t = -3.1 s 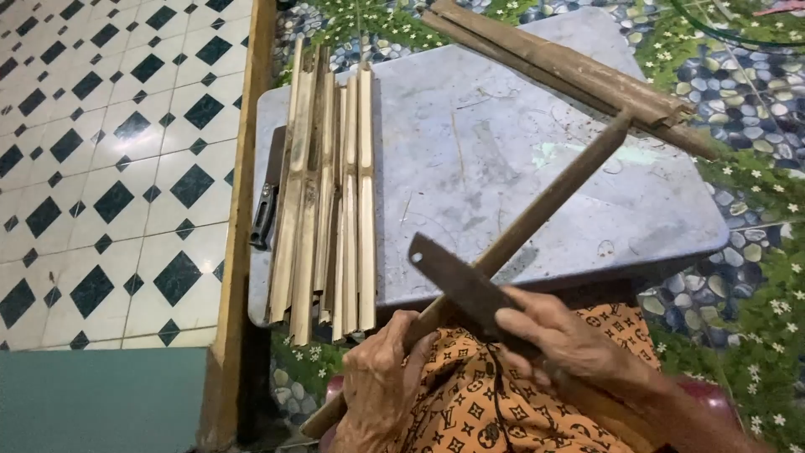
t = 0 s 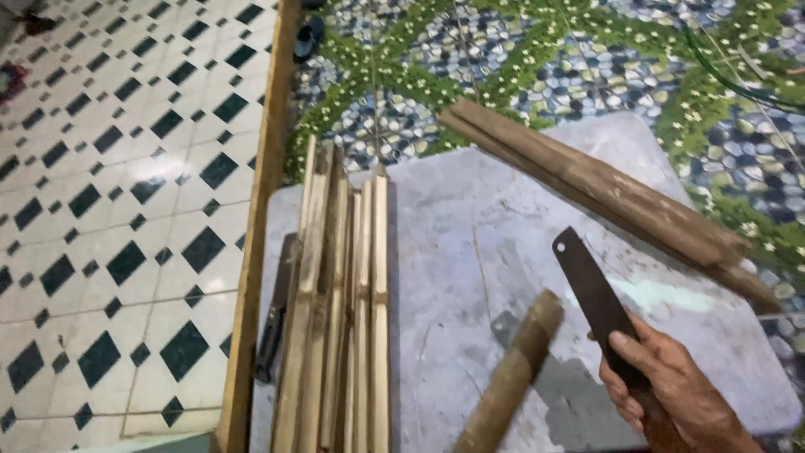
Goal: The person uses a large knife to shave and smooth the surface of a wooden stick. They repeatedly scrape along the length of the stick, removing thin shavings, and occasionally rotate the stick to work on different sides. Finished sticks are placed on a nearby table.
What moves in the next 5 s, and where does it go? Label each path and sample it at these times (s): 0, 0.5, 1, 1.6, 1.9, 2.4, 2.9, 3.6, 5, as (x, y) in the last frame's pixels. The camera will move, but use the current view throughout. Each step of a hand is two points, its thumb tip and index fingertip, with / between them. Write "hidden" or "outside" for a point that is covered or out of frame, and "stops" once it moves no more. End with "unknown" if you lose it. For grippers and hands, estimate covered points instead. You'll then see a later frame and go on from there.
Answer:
large knife with wooden handle: (613, 333) (609, 440) outside outside outside outside outside outside outside
right hand: (608, 333)/(601, 331) (615, 445)/(584, 419) outside outside outside outside outside outside outside

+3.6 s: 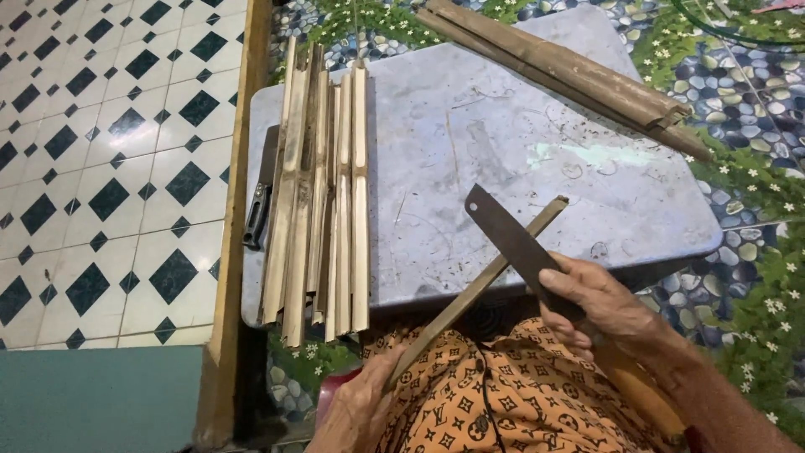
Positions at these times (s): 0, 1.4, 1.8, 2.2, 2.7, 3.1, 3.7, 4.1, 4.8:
large knife with wooden handle: (540, 271) (508, 302) (534, 275) (526, 278) (495, 311) (532, 269) (520, 286) (556, 246) (474, 332)
wide split bamboo stick: (396, 371) (424, 320) (413, 347) (410, 335) (421, 324) (403, 351) (404, 352) (401, 353) (401, 332)
left hand: (392, 389)/(401, 341) (397, 357)/(393, 356) (386, 382)/(390, 371) (389, 373)/(397, 373) (391, 363)/(400, 373) (379, 380)/(385, 390) (380, 380)/(378, 401) (380, 379)/(385, 389) (401, 334)/(415, 336)
right hand: (542, 275)/(517, 271) (509, 304)/(486, 302) (542, 282)/(520, 286) (532, 284)/(511, 273) (504, 312)/(474, 301) (533, 274)/(511, 257) (534, 278)/(509, 284) (550, 260)/(524, 248) (481, 331)/(461, 335)

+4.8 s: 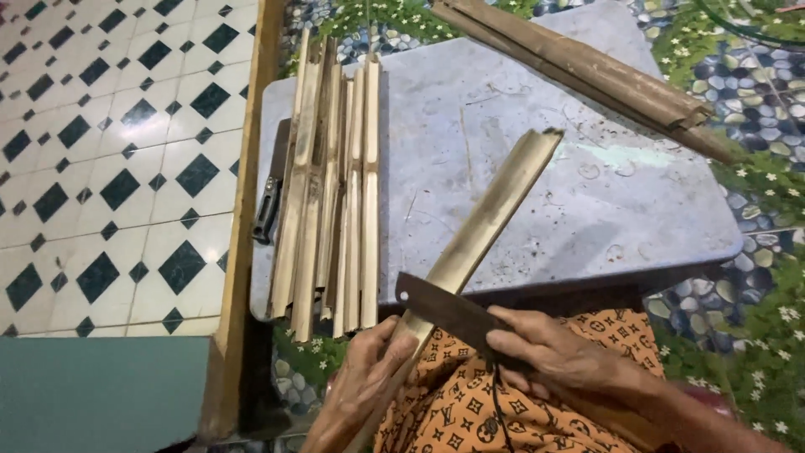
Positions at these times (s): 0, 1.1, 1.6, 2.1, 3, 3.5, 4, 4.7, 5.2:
large knife with wooden handle: (487, 332) (540, 253) (489, 322) (550, 258) (580, 222) (497, 330) (534, 276) (571, 242) (512, 314)
wide split bamboo stick: (413, 330) (429, 319) (429, 304) (436, 297) (489, 274) (513, 226) (518, 228) (508, 245) (518, 232)
left hand: (413, 332)/(426, 334) (401, 356)/(403, 370) (420, 323)/(432, 329) (412, 332)/(419, 333) (433, 352)/(446, 340) (424, 346)/(427, 354) (421, 352)/(426, 357) (406, 368)/(418, 365) (416, 360)/(431, 349)
right hand: (494, 331)/(473, 335) (555, 247)/(536, 232) (498, 318)/(474, 317) (548, 263)/(531, 254) (581, 221)/(556, 192) (504, 329)/(477, 323) (537, 284)/(513, 282) (567, 250)/(543, 253) (528, 309)/(499, 295)

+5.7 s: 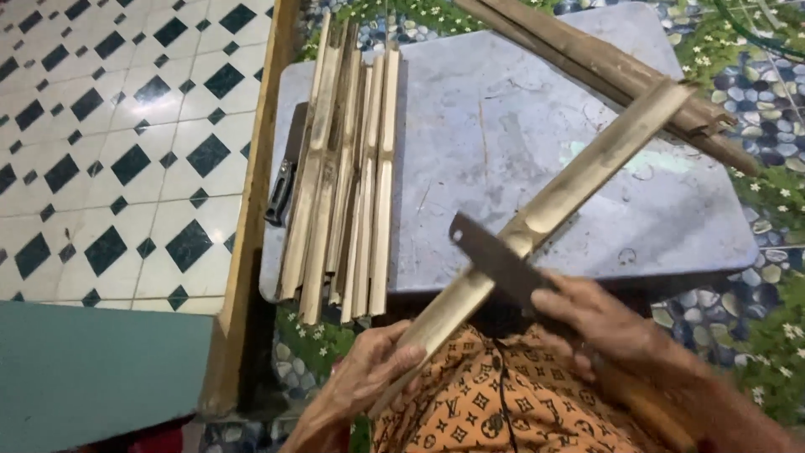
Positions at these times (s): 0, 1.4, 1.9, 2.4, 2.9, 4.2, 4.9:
large knife with wooden handle: (532, 289) (630, 212) (684, 148) (508, 331) (617, 242) (529, 305) (548, 301)
wide split bamboo stick: (522, 233) (511, 249) (506, 246) (254, 123) (343, 267) (423, 332) (394, 350)
left hand: (424, 353)/(438, 348) (408, 362)/(422, 355) (415, 344)/(433, 331) (407, 195)/(412, 170) (411, 324)/(489, 284) (428, 339)/(418, 344) (405, 358)/(394, 359)
right hand: (535, 299)/(508, 294) (630, 211)/(607, 192) (675, 142)/(650, 97) (517, 333)/(474, 294) (622, 242)/(588, 202) (546, 304)/(519, 296) (562, 307)/(527, 288)

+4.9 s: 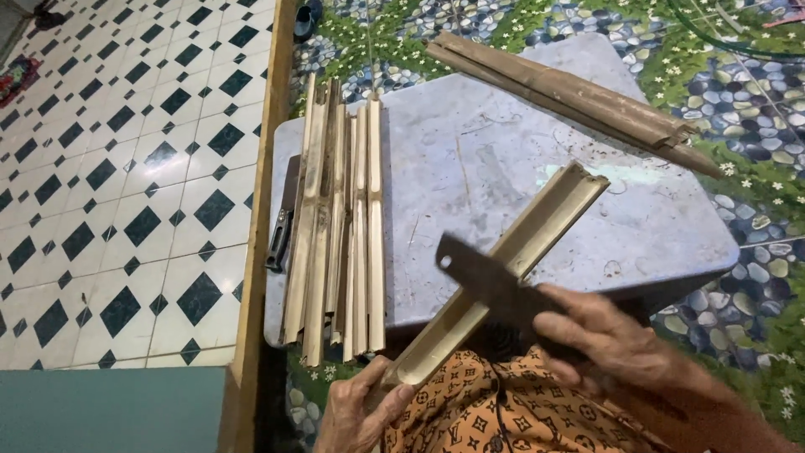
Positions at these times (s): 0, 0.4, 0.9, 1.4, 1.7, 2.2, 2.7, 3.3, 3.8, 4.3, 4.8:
large knife with wooden handle: (532, 315) (608, 240) (592, 244) (521, 329) (518, 339) (530, 327) (557, 285) (565, 237) (485, 347) (569, 238) (524, 281)
wide split bamboo stick: (395, 377) (363, 409) (363, 413) (378, 366) (378, 359) (370, 372) (371, 381) (373, 403) (393, 373) (385, 396) (403, 388)
left hand: (406, 385)/(397, 387) (378, 411)/(376, 413) (377, 410)/(372, 418) (388, 364)/(390, 351) (389, 357)/(385, 335) (378, 372)/(377, 354) (381, 379)/(384, 368) (393, 406)/(380, 388) (414, 386)/(396, 342) (401, 402)/(396, 354) (412, 397)/(413, 346)
right hand: (544, 318)/(513, 304) (601, 254)/(579, 250) (587, 253)/(559, 234) (525, 330)/(501, 299) (516, 350)/(487, 329) (530, 330)/(499, 314) (550, 291)/(532, 264) (565, 239)/(542, 209) (492, 342)/(474, 332) (559, 253)/(533, 240) (531, 281)/(508, 265)

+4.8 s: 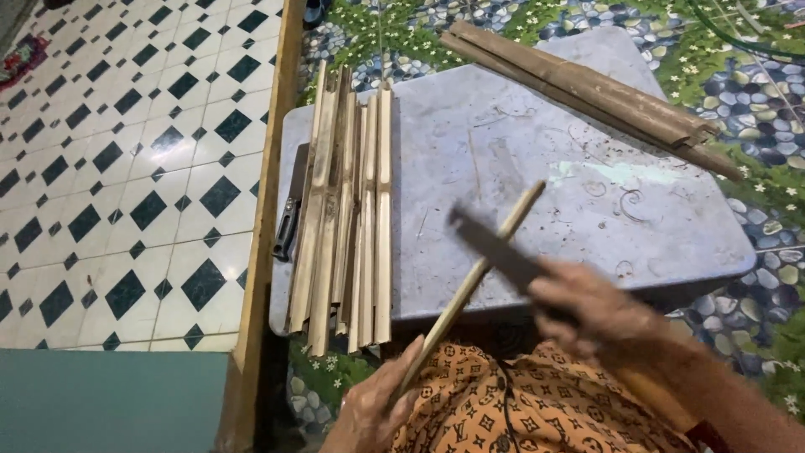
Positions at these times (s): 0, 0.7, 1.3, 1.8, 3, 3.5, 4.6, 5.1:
large knife with wooden handle: (531, 279) (560, 268) (641, 244) (642, 242) (634, 248) (633, 247) (636, 249) (630, 243)
wide split bamboo stick: (405, 384) (396, 284) (495, 77) (539, 83) (586, 62) (602, 65) (569, 58) (569, 58)
left hand: (413, 392)/(416, 342) (391, 297)/(397, 261) (482, 67)/(472, 68) (512, 59)/(523, 64) (574, 53)/(566, 67) (581, 55)/(570, 60) (393, 225)/(381, 221) (378, 244)/(367, 241)
right hand: (539, 280)/(515, 263) (557, 275)/(538, 237) (635, 242)/(628, 243) (648, 236)/(646, 234) (635, 244)/(618, 232) (640, 240)/(624, 230) (628, 243)/(623, 242) (620, 244)/(622, 243)

